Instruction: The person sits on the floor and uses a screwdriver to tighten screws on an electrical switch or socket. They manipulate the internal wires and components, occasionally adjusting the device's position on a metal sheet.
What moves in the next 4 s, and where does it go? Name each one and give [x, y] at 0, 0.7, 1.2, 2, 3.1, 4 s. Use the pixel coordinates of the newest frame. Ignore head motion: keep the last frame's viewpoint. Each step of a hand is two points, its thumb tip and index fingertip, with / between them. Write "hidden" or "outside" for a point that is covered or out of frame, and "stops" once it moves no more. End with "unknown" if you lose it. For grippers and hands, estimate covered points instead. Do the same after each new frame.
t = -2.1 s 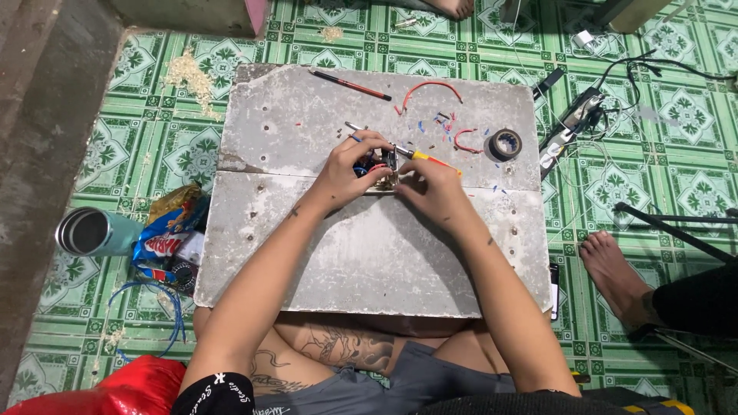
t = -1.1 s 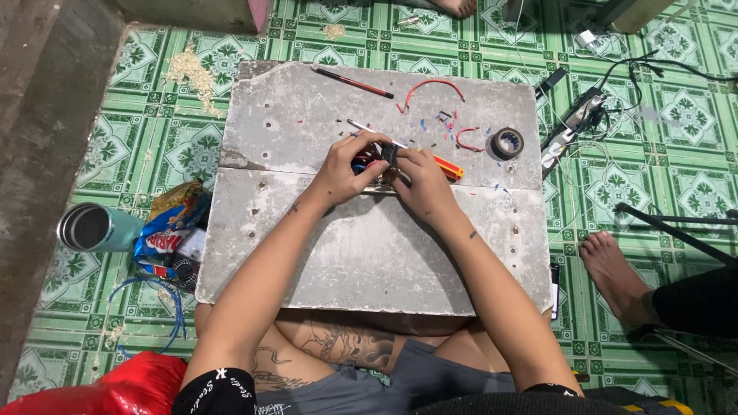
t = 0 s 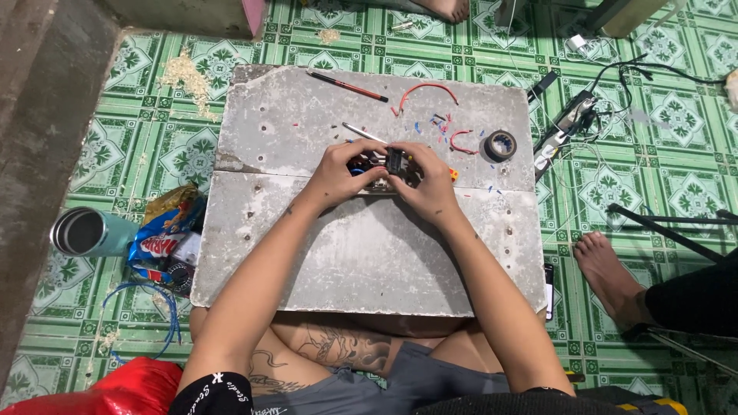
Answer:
white electrical socket with red and blue wires: [370, 174] [367, 170] [352, 167] [344, 157] [335, 155] [335, 155]
small black plastic switch housing: [394, 161] [418, 157] [420, 156] [418, 157] [389, 160] [393, 159]
left hand: [385, 171]/[385, 153] [375, 155]/[371, 153] [357, 148]/[361, 145] [330, 122]/[333, 110] [392, 165]/[393, 147] [389, 161]/[392, 144]
right hand: [389, 178]/[390, 145] [412, 175]/[416, 142] [416, 173]/[420, 141] [411, 172]/[419, 140] [420, 181]/[407, 169] [416, 179]/[406, 170]

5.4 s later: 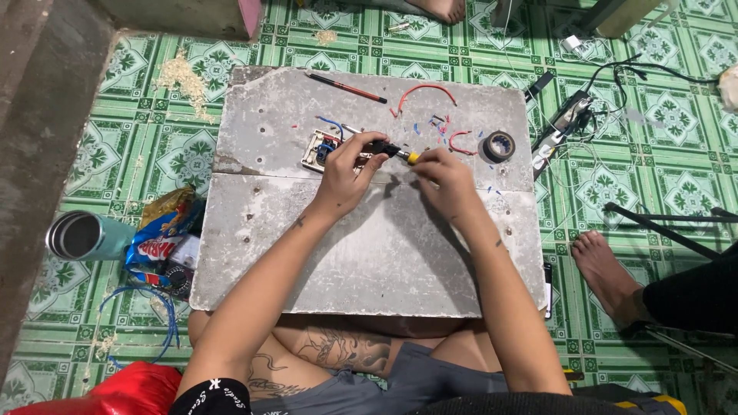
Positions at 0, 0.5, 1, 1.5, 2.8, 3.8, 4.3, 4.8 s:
white electrical socket with red and blue wires: [333, 154] [333, 154] [333, 154] [333, 154] [341, 159] [344, 164] stops
red and yellow screwdriver: [402, 153] [405, 153] [430, 137] [443, 142] [443, 138] [400, 104] [345, 107] [352, 105]
small black plastic switch housing: [384, 149] [386, 153] [394, 169] stops
left hand: [385, 151]/[385, 136] [394, 157]/[393, 141] [395, 178]/[400, 163] [393, 183]/[397, 165] [341, 166]/[338, 139] [352, 180]/[345, 143] [346, 180]/[347, 146] [346, 181]/[349, 148]
right hand: [420, 180]/[415, 171] [420, 167]/[418, 155] [442, 154]/[438, 137] [457, 157]/[454, 143] [455, 161]/[454, 139] [411, 90]/[428, 40] [350, 97]/[345, 49] [355, 96]/[354, 47]

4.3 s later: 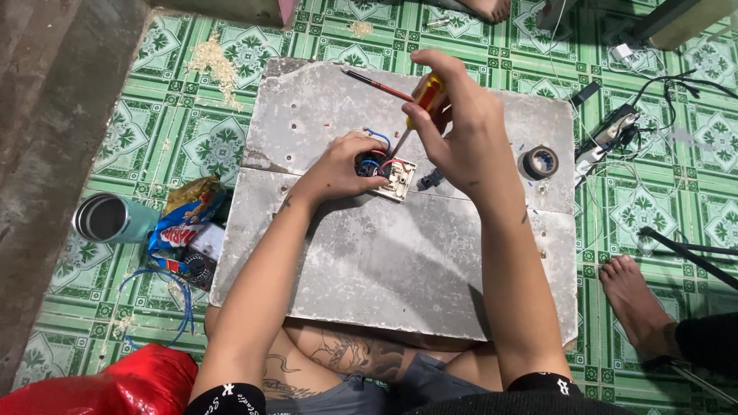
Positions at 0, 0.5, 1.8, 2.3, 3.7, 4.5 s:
red and yellow screwdriver: [413, 122] [421, 119] [480, 170] stops
left hand: [382, 185]/[387, 150] [382, 187]/[388, 153] [383, 165]/[382, 144] [383, 162]/[383, 145] [396, 159]/[395, 148] [397, 166]/[395, 144]
right hand: [409, 106]/[415, 56] [414, 106]/[424, 55] [489, 198]/[491, 173] [399, 176]/[400, 164] [403, 174]/[408, 165] [451, 155]/[442, 145]

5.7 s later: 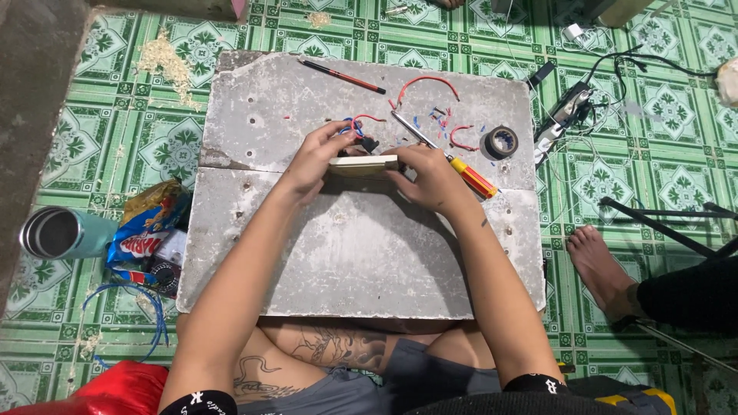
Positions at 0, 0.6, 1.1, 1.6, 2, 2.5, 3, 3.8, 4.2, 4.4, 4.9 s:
white electrical socket with red and blue wires: [363, 161] [366, 159] [369, 158] [366, 151] [344, 127] [352, 142] [348, 150] [348, 155] [354, 162] [354, 162] [345, 155]
left hand: [353, 133]/[359, 124] [346, 128]/[359, 139] [348, 131]/[362, 136] [356, 138]/[357, 118] [344, 132]/[327, 90] [351, 162]/[347, 118] [347, 163]/[348, 127] [348, 173]/[351, 137] [356, 180]/[360, 144] [354, 179]/[360, 143] [343, 170]/[346, 136]
right hand: [390, 173]/[384, 160] [392, 161]/[391, 134] [391, 159]/[387, 131] [393, 154]/[393, 127] [360, 198]/[361, 184] [365, 186]/[362, 186] [378, 184]/[369, 184] [388, 190]/[382, 191] [409, 164]/[404, 159] [412, 154]/[405, 149] [387, 192]/[385, 188]

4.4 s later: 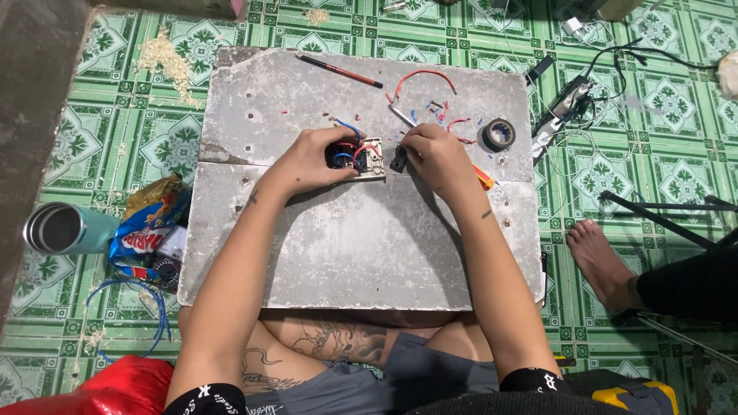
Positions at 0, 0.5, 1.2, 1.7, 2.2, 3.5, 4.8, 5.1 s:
red and yellow screwdriver: [442, 149] [442, 149] [439, 151] [448, 137] [450, 145] [343, 127] [350, 135] [348, 131]
left hand: [354, 177]/[360, 141] [343, 168]/[346, 134] [359, 179]/[362, 145] [337, 164]/[346, 136] [341, 172]/[352, 148] [338, 172]/[350, 141] [338, 173]/[350, 148] [339, 174]/[350, 149]
right hand: [412, 152]/[405, 146] [387, 189]/[385, 186] [444, 144]/[440, 132] [459, 155]/[461, 136] [447, 126]/[509, 92] [334, 134]/[339, 102] [351, 132]/[335, 94] [369, 131]/[333, 71]

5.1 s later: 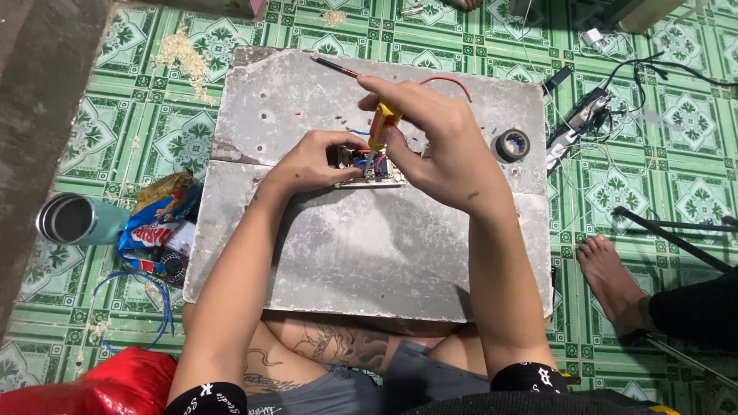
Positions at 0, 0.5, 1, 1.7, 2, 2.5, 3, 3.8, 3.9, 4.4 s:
right hand: [390, 137]/[358, 77] [393, 130]/[372, 69] [367, 145]/[349, 98] [387, 135]/[364, 82] [369, 133]/[363, 103] [371, 136]/[364, 97] [380, 132]/[362, 85] [396, 131]/[362, 81] [365, 137]/[353, 90] [373, 124]/[362, 97]

